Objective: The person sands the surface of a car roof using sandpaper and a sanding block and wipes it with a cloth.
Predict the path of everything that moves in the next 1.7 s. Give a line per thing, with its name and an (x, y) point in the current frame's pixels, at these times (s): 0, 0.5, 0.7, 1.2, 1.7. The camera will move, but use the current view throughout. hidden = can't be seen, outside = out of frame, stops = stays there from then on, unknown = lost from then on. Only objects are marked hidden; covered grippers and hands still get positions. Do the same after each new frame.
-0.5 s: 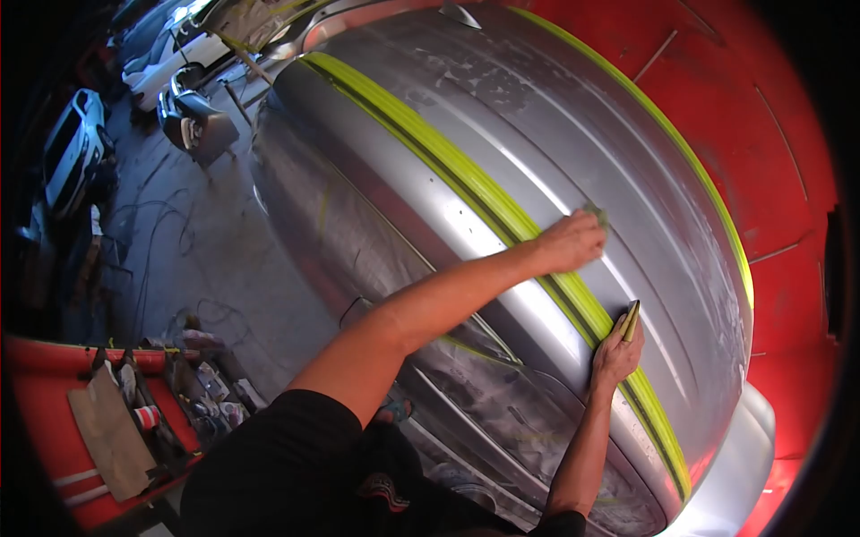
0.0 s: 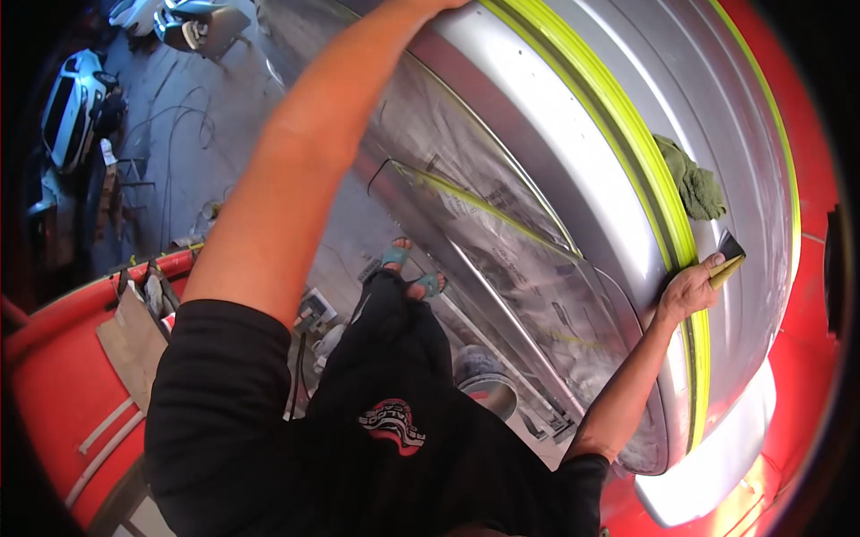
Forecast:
yellow sanding block with sandpaper: (675, 120) outside outside outside outside

